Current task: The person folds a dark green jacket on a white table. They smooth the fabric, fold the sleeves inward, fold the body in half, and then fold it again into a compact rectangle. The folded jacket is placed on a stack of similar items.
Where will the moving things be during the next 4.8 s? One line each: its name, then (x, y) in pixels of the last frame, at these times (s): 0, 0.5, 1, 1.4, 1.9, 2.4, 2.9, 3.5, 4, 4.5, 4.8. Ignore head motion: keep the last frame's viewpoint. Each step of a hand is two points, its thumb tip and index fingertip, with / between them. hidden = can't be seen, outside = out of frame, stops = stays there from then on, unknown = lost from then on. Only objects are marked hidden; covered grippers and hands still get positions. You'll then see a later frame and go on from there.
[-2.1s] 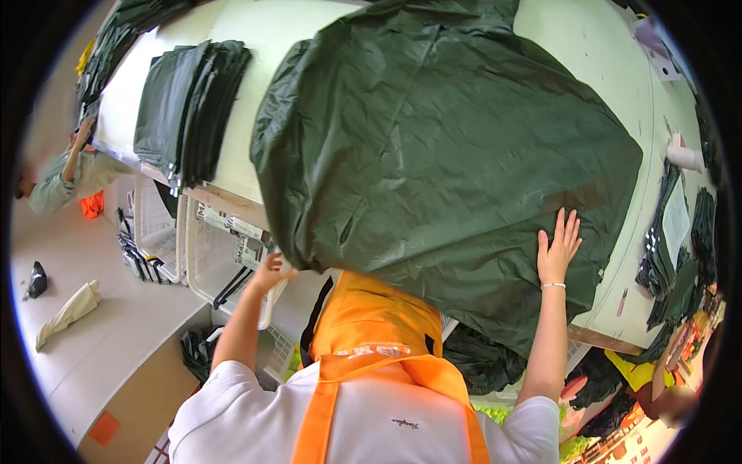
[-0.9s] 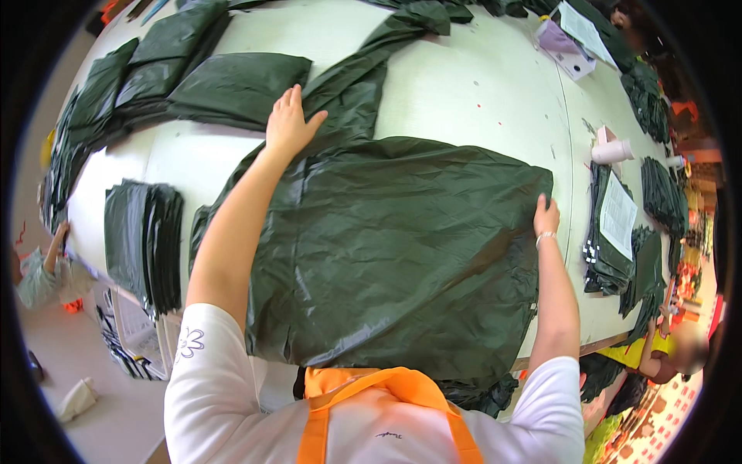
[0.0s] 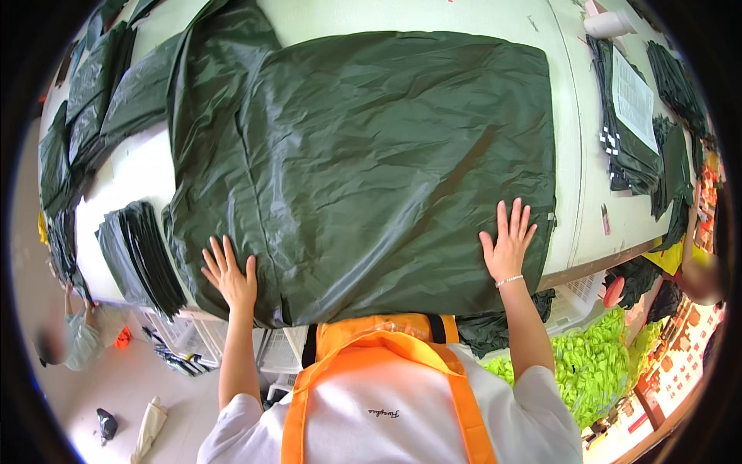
dark green rain jacket: (371, 174) (370, 197) (358, 204) (361, 200) (330, 237) (349, 174) (343, 183) (343, 196) (354, 192) (380, 168) (355, 154)
left hand: (251, 255)/(224, 236) (230, 224)/(197, 213) (231, 256)/(206, 244) (273, 308)/(286, 299) (156, 299)/(178, 278) (214, 261)/(207, 259) (224, 265)/(216, 269) (226, 250)/(219, 256) (217, 276)/(204, 256) (347, 201)/(329, 160) (309, 227)/(290, 184)
right hand: (483, 232)/(502, 203) (543, 188)/(561, 171) (553, 255)/(566, 247) (535, 288)/(535, 280) (608, 190)/(607, 181) (573, 189)/(563, 186) (565, 192)/(572, 194) (341, 304)/(337, 295) (561, 178)/(587, 165) (578, 182)/(597, 170) (504, 185)/(506, 157)

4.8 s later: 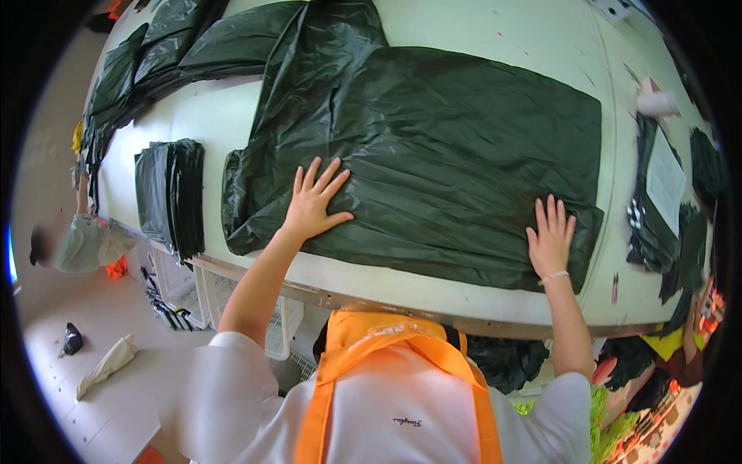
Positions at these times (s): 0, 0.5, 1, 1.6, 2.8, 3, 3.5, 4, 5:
dark green rain jacket: (412, 162) (418, 162) (412, 217) (388, 210) (418, 234) (419, 216) (323, 291) (393, 204) (390, 192)
left hand: (350, 215)/(346, 170) (317, 75)/(294, 80) (286, 249)/(281, 225) (301, 240)/(286, 217) (272, 162)/(271, 151) (279, 162)/(277, 146) (257, 147)/(258, 150) (311, 167)/(296, 136) (385, 214)/(376, 150)
right hand: (532, 228)/(540, 202) (540, 93)/(524, 69) (534, 285)/(523, 258) (514, 153)/(505, 138) (641, 333)/(632, 313) (572, 305)/(603, 293) unknown

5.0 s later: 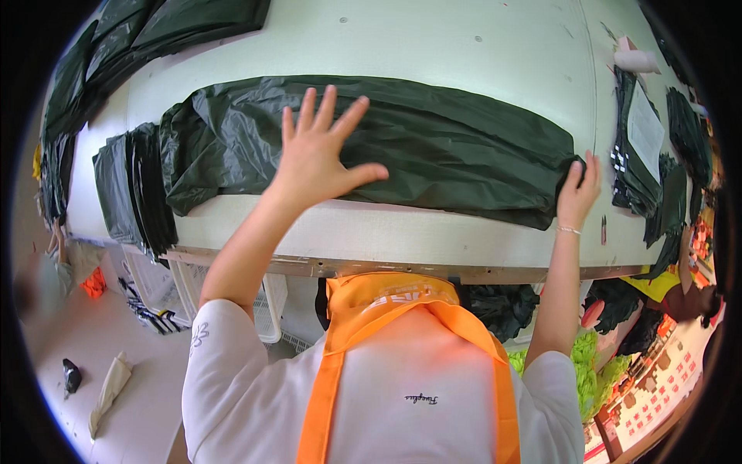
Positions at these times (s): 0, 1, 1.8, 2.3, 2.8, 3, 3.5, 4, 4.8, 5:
dark green rain jacket: (377, 142) (359, 149) (323, 155) (338, 164) (378, 169) (378, 161) (393, 167) (330, 166) (320, 169) (318, 163)
left hand: (375, 165)/(360, 97) (264, 124)/(226, 98) (231, 181)/(208, 173) (232, 233)/(200, 218) (350, 185)/(325, 131) (346, 183)/(325, 129) (491, 190)/(494, 154) (388, 130)/(398, 138) (377, 158)/(383, 143) (382, 160)/(389, 146)
right hand: (579, 163)/(589, 151) (541, 173)/(564, 168) (394, 180)/(387, 135) (402, 183)/(391, 138) (534, 158)/(562, 142) (527, 155)/(562, 156) (546, 177)/(552, 150) (386, 172)/(390, 145) (399, 101)/(399, 87) (364, 86)/(366, 88)

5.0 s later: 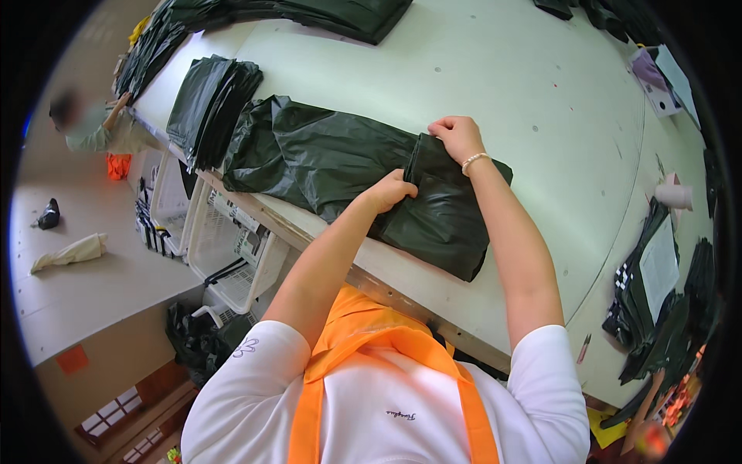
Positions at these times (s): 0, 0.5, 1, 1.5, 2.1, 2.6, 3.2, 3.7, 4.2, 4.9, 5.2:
dark green rain jacket: (365, 168) (366, 170) (363, 167) (350, 170) (343, 169) (333, 169) (307, 165) (324, 157) (316, 165) (304, 154) (420, 182)
folded dark green rain pants: (351, 15) (351, 15) (351, 15) (351, 15) (351, 15) (323, 1) (367, 136) (393, 199) (361, 181) (383, 199) hidden
left hand: (415, 193)/(426, 186) (415, 194)/(422, 191) (411, 188)/(422, 179) (402, 180)/(419, 183) (397, 225)/(412, 159) (403, 231)/(422, 163) (405, 227)/(419, 180) (321, 162)/(304, 122) (303, 160)/(278, 138) (269, 169)/(267, 152) (435, 256)/(445, 242)
right hand: (429, 126)/(430, 129) (426, 247)/(430, 240) (462, 155)/(465, 136) (443, 189)/(451, 161) (458, 191)/(465, 165) (400, 21)/(403, 34) (443, 211)/(452, 185) (470, 242)/(480, 221) (414, 220)/(420, 180) (422, 214)/(429, 177) (484, 198)/(487, 180)

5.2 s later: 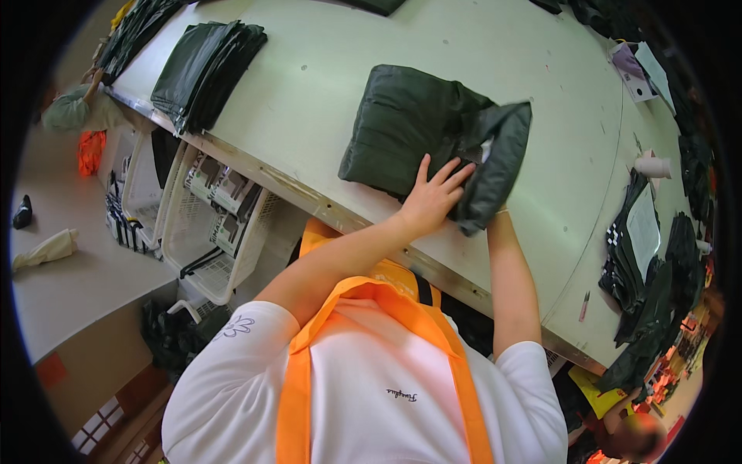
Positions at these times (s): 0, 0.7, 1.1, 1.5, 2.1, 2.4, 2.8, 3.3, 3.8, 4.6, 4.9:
dark green rain jacket: (429, 139) (430, 177) (429, 188) (425, 196) (426, 186) (422, 190) (413, 195) (347, 112) (300, 78) (417, 156) (392, 190)
dark green zip pouch: (191, 72) (191, 72) (191, 72) (191, 72) (191, 72) (191, 72) (191, 72) (191, 72) (191, 72) (315, 91) (328, 94)
left hand: (448, 209)/(459, 193) (401, 207)/(392, 161) (357, 245)/(349, 224) (350, 248)/(340, 250) (406, 212)/(406, 163) (390, 218)/(353, 184) (369, 224)/(361, 213) (328, 169)/(312, 154) (286, 173)/(288, 167) (332, 151)/(335, 129) (331, 129)/(331, 128)
right hand: (489, 155)/(488, 141) (469, 239)/(485, 221) (473, 258)/(479, 255) (476, 263)/(483, 264) (433, 188)/(481, 168) (465, 202)/(500, 194) (447, 213)/(481, 205) (343, 158)/(349, 119) (303, 110)/(315, 99) (397, 183)/(409, 182) (363, 234)/(383, 226)

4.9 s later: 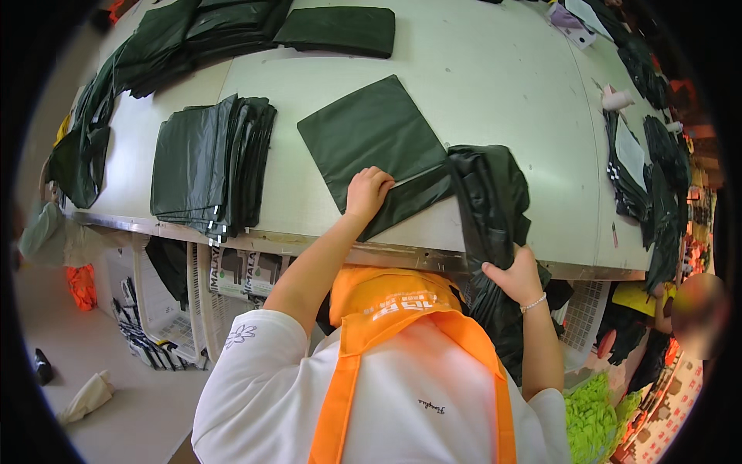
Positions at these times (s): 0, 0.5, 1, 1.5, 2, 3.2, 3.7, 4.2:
dark green rain jacket: (493, 220) (406, 226) (423, 187) (446, 201) (448, 216) (395, 198) (415, 198) (440, 174)
dark green zip pouch: (377, 151) (377, 137) (396, 113) (362, 151) (455, 126) (432, 132) (443, 135) (445, 122)
left hand: (391, 183)/(390, 182) (373, 179)/(372, 177) (358, 166)/(359, 177) (448, 161)/(424, 144) (425, 204)/(443, 158) (393, 193)/(404, 180) (401, 191)/(408, 186) (415, 189)/(415, 180)
right hand: (488, 264)/(495, 250) (431, 257)/(427, 224) (434, 215)/(442, 193) (426, 216)/(433, 200) (438, 175)/(445, 151) (431, 192)/(438, 182) (412, 168)/(437, 143) (456, 204)/(444, 198)

